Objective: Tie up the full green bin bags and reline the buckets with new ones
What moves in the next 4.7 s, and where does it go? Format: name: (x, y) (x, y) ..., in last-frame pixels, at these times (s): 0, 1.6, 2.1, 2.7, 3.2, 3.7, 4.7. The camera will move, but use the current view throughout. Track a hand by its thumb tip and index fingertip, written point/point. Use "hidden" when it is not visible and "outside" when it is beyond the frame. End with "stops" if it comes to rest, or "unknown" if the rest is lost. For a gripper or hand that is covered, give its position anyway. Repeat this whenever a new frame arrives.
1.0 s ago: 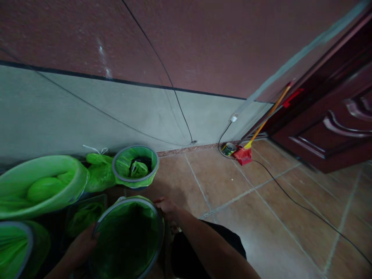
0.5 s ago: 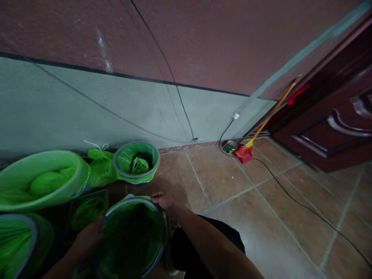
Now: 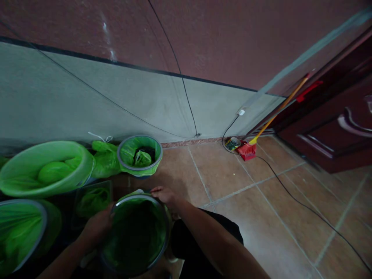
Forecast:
grey-rimmed bucket with green liner: (136, 234) (137, 230) (137, 237) (137, 244) (133, 241) (131, 246) (138, 241)
left hand: (115, 212)/(119, 212) (111, 217)/(115, 218) (115, 216)/(118, 217) (121, 213)/(126, 214) (122, 211)/(126, 199) (117, 218)/(119, 215) (120, 216)/(123, 208)

